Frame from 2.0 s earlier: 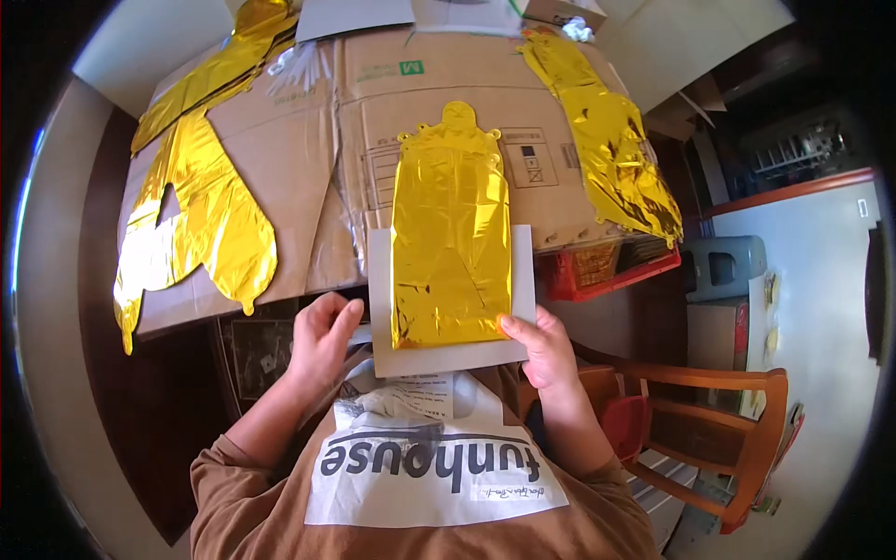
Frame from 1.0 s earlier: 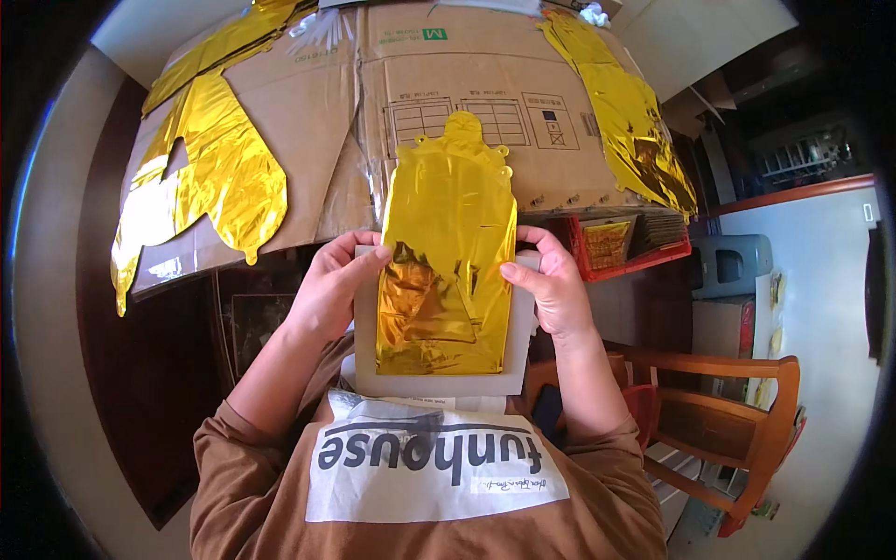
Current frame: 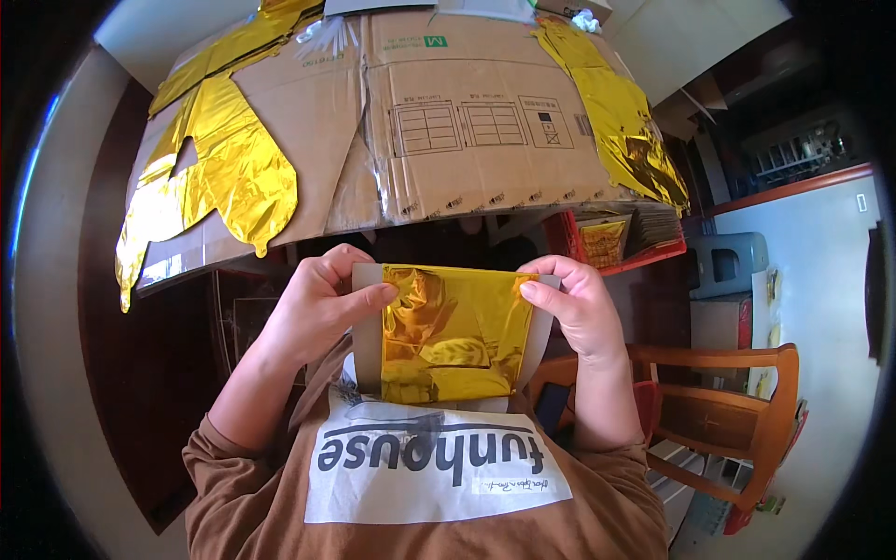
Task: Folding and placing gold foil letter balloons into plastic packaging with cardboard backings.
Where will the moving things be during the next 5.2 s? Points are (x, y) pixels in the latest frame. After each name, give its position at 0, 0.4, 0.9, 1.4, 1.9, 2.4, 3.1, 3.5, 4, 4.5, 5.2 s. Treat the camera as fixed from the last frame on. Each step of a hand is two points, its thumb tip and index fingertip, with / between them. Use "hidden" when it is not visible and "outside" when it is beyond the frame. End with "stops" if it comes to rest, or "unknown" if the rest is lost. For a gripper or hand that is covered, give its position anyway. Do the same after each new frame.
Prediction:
folded gold foil balloon: (454, 333) (465, 214) (468, 144) (463, 142) (465, 144) (458, 146) (475, 140) (475, 143) stops
white cardboard backing card: (451, 336) (464, 230) (471, 154) (470, 152) (470, 152) (470, 152) (470, 152) (470, 152) (471, 155) (490, 155) (666, 71)
left hand: (391, 289)/(388, 280) (402, 169)/(388, 177) (453, 135)/(435, 80) (458, 153)/(437, 95) (459, 154)/(436, 94) (450, 124)/(422, 78) (482, 145)/(443, 91) unknown
right hand: (522, 286)/(518, 279) (518, 166)/(517, 161) (509, 110)/(513, 100) (472, 139)/(496, 98) (473, 150)/(499, 102) (470, 147)/(498, 103) (510, 128)/(527, 99) (550, 202)/(553, 218) (537, 212)/(526, 225) (554, 209)/(546, 218) (695, 159)/(689, 154)

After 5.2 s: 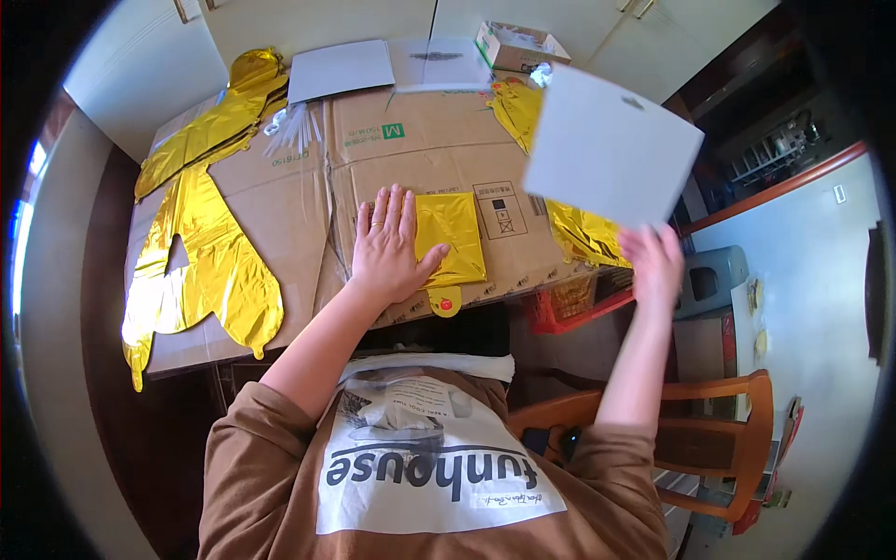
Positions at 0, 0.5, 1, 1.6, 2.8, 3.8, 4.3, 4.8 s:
folded gold foil balloon: (435, 242) (433, 248) (430, 254) (434, 267) (444, 261) (427, 255) stops
white cardboard backing card: (612, 148) (424, 152) (421, 223) (427, 241) stops
right hand: (647, 224)/(642, 216) (484, 191)/(503, 192) (488, 262)/(510, 265) (487, 287)/(507, 304) (478, 291)/(490, 283) (441, 250)/(464, 205) (443, 245)/(462, 202) unknown

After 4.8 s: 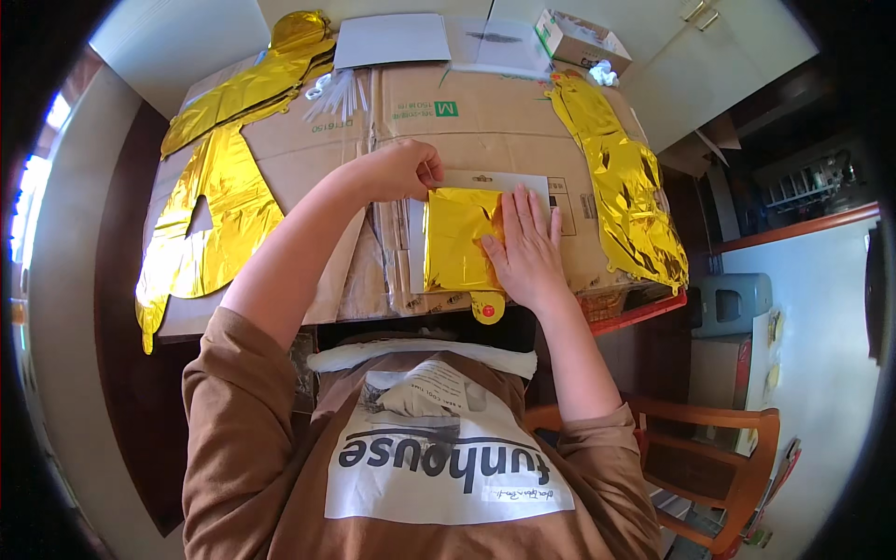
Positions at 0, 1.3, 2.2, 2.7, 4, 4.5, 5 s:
left hand: (430, 198)/(432, 178) (415, 188)/(419, 168) (404, 189)/(411, 164) (445, 241)/(426, 187) (472, 263)/(446, 195) unknown

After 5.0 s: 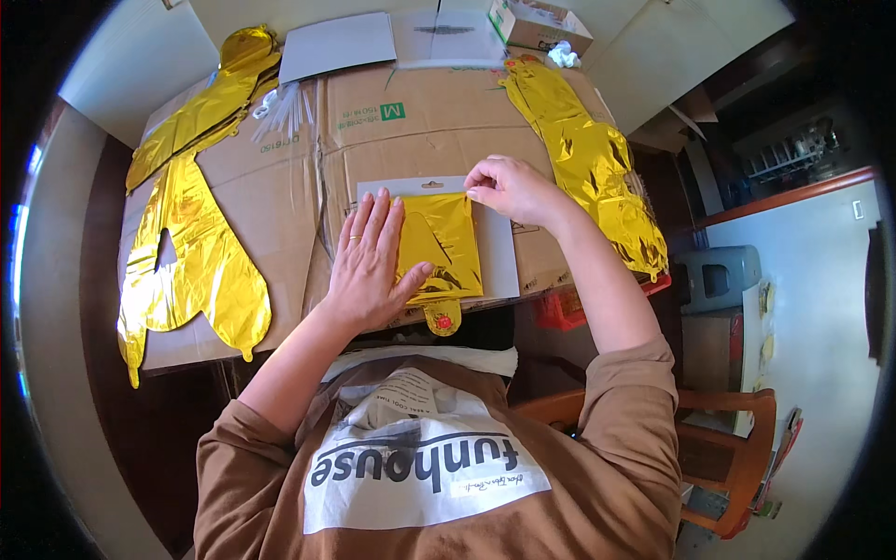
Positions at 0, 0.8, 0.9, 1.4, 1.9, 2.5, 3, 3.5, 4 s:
folded gold foil balloon: (431, 248) (425, 258) (426, 256) (423, 260) (417, 269) stops
left hand: (425, 264)/(395, 201) (417, 253)/(405, 190) (418, 249)/(408, 189) (449, 205)/(451, 186) (447, 219)/(443, 202) (453, 228)/(442, 212) (453, 228)/(444, 216) (455, 224)/(446, 215) (451, 220)/(445, 212)
right hand: (472, 199)/(474, 189) (470, 206)/(475, 198) (475, 201)/(477, 195) (482, 299)/(496, 314) (460, 319)/(454, 327) (467, 320)/(461, 322) (463, 319)/(456, 325) (470, 315)/(467, 315) (459, 310)/(454, 312)

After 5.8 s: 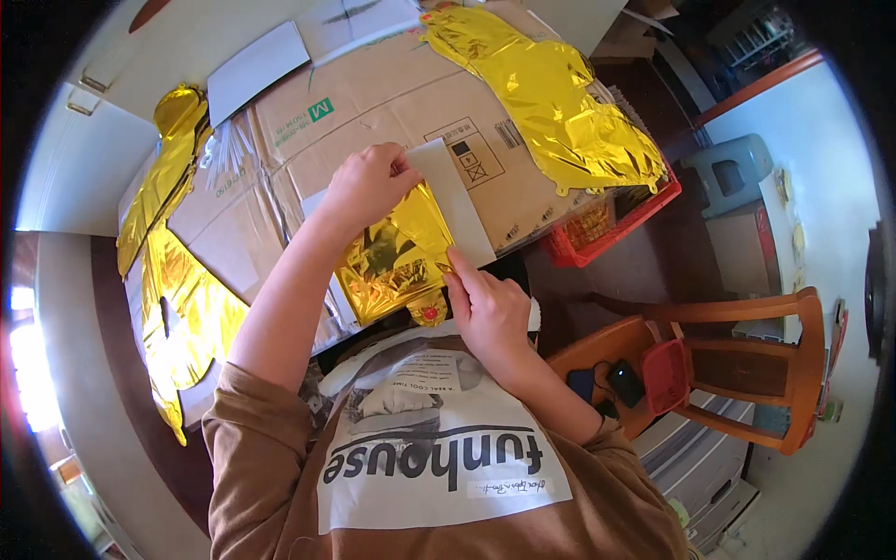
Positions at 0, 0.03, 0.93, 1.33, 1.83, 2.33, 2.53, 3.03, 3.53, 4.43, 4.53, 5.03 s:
left hand: (414, 175)/(398, 175) (414, 174)/(397, 175) (420, 201)/(409, 191) (431, 242)/(430, 209) (434, 242)/(429, 206) (436, 244)/(425, 219) (428, 248)/(421, 224) (412, 235)/(413, 214) (402, 242)/(397, 226) (325, 214)/(326, 205) (322, 214)/(324, 206) (325, 215)/(327, 216)
right hand: (452, 279)/(454, 253) (452, 280)/(454, 252) (449, 275)/(453, 248) (456, 257)/(457, 243) (440, 167)/(432, 161) (414, 222)/(406, 172) (417, 233)/(426, 165) (420, 262)/(428, 180) (404, 220)/(416, 155) unknown

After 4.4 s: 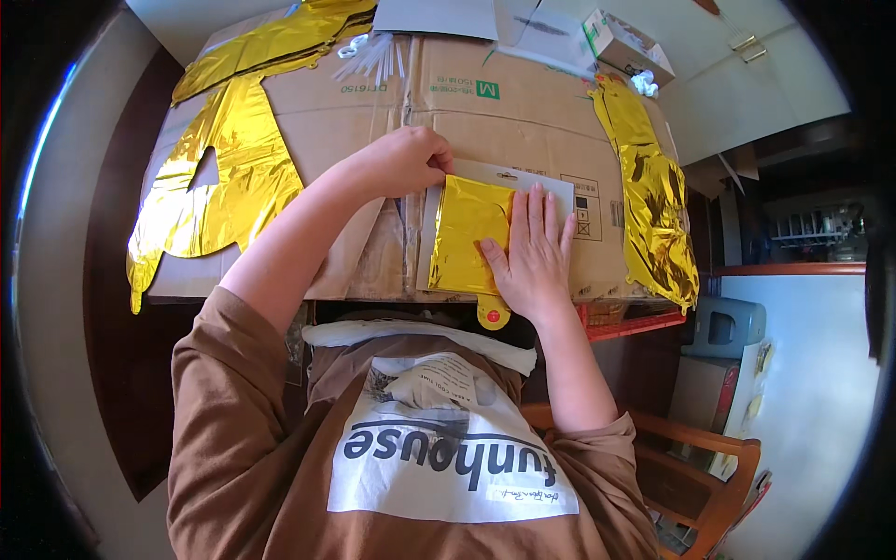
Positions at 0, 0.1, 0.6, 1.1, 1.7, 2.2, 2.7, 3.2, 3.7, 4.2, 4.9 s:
left hand: (440, 178)/(441, 170) (438, 176)/(439, 170) (440, 179)/(435, 180) (442, 179)/(432, 190) (459, 185)/(435, 204) (445, 192)/(415, 195) (468, 246)/(454, 180) (457, 224)/(442, 161) (499, 257)/(486, 188) (495, 256)/(483, 186) unknown

